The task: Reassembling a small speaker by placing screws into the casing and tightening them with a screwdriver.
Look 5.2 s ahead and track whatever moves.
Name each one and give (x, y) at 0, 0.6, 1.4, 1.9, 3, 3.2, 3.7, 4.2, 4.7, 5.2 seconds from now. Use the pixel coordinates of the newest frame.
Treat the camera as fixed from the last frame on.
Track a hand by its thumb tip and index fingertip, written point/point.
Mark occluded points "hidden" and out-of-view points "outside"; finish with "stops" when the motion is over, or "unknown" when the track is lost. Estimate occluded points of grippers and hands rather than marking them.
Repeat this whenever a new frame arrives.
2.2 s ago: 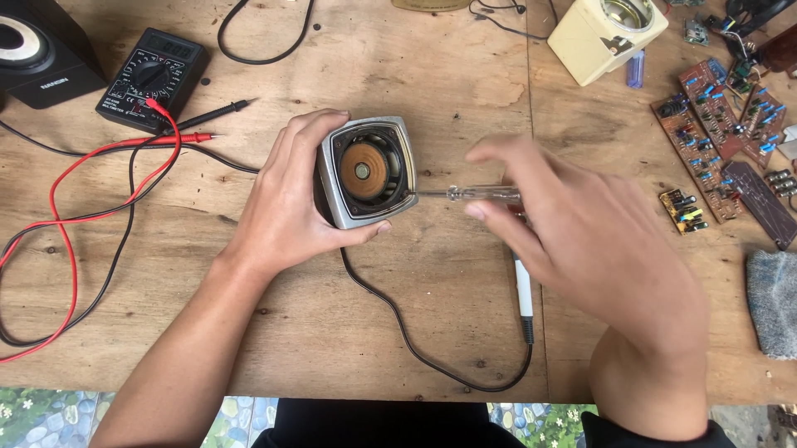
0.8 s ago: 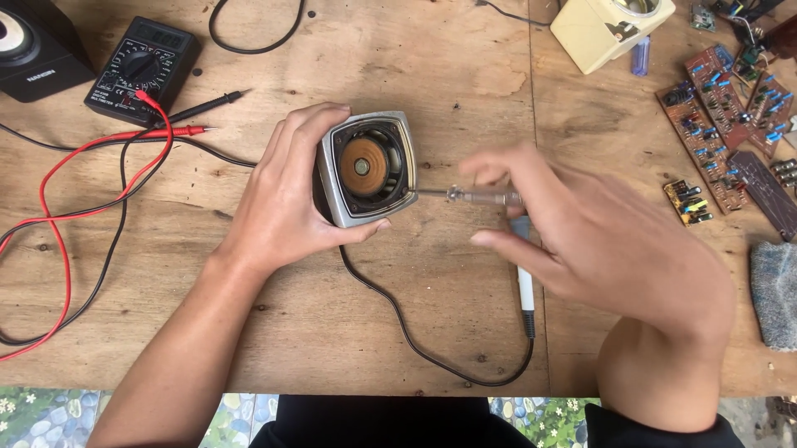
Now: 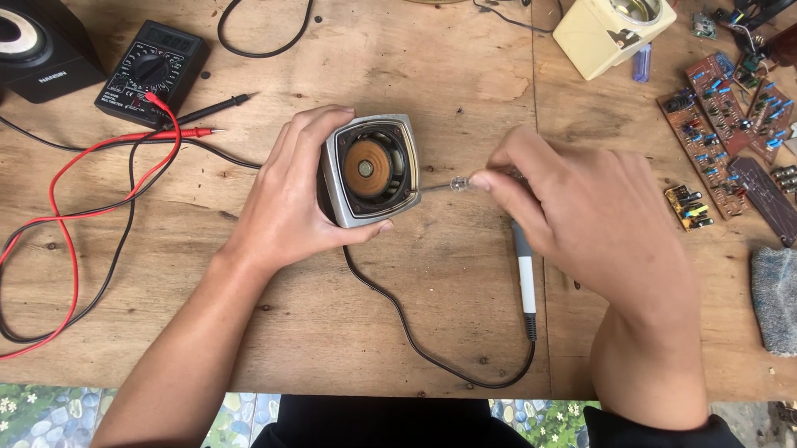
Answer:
small silver-framed speaker: (371, 169) (367, 166) (395, 195) (408, 195) (404, 193) (405, 191) (406, 189) (394, 181) (388, 184) (377, 183)
clear-handled screwdriver: (466, 184) (467, 181) (496, 248) (516, 248) (504, 242) (501, 241) (503, 235) (538, 176) (469, 205) (440, 142)
left hand: (386, 226)/(348, 116) (384, 225)/(343, 110) (402, 259)/(380, 132) (408, 257)/(393, 137) (414, 253)/(395, 137) (414, 247)/(395, 135) (415, 248)/(393, 133) (401, 245)/(373, 126) (387, 246)/(367, 115) (377, 245)/(361, 128)
right hand: (478, 181)/(517, 178) (481, 204)/(487, 192) (524, 254)/(525, 255) (530, 261)/(536, 258) (525, 281)/(517, 253) (555, 273)/(517, 252) (522, 281)/(523, 261) (548, 202)/(547, 181) (479, 241)/(479, 218) (456, 113)/(460, 112)

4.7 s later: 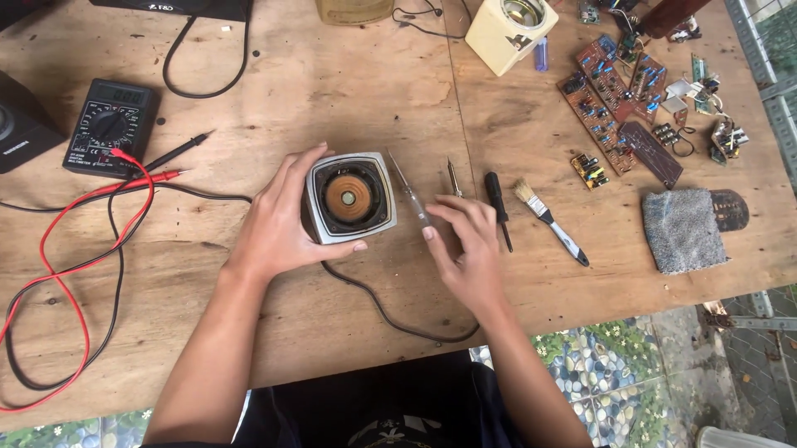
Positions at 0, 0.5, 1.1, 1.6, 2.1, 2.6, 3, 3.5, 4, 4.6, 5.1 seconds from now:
small silver-framed speaker: (350, 197) (342, 198) (347, 206) (348, 208) (343, 211) (344, 209) (343, 209) (345, 209) (342, 207) (344, 205) (336, 206)
clear-handled screwdriver: (415, 202) (387, 155) stops
left hand: (358, 244)/(324, 148) (350, 245)/(321, 156) (364, 252)/(339, 164) (366, 253)/(342, 165) (369, 254)/(342, 165) (369, 252)/(341, 165) (367, 251)/(342, 164) (365, 250)/(338, 161) (364, 251)/(335, 161) stops
right hand: (428, 228)/(425, 210) (396, 121)/(400, 119) (365, 201)/(358, 202) (362, 203)/(357, 203) (358, 206)/(368, 209) (356, 202)/(368, 204) (358, 203)/(367, 205) (373, 195)/(361, 194) (360, 204)/(361, 191) (362, 205)/(373, 200) (355, 202)/(370, 199)

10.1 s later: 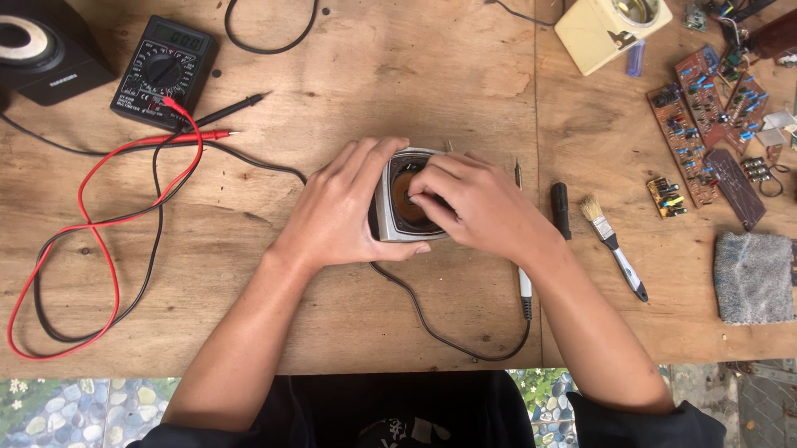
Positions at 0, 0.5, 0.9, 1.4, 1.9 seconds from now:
grey and white soldering iron: (524, 279) (524, 279) (524, 279) (524, 279) (568, 209)
right hand: (417, 198)/(419, 199) (504, 155)/(505, 156) (576, 118)/(563, 138) (500, 191)/(532, 215) (513, 183)/(532, 189)

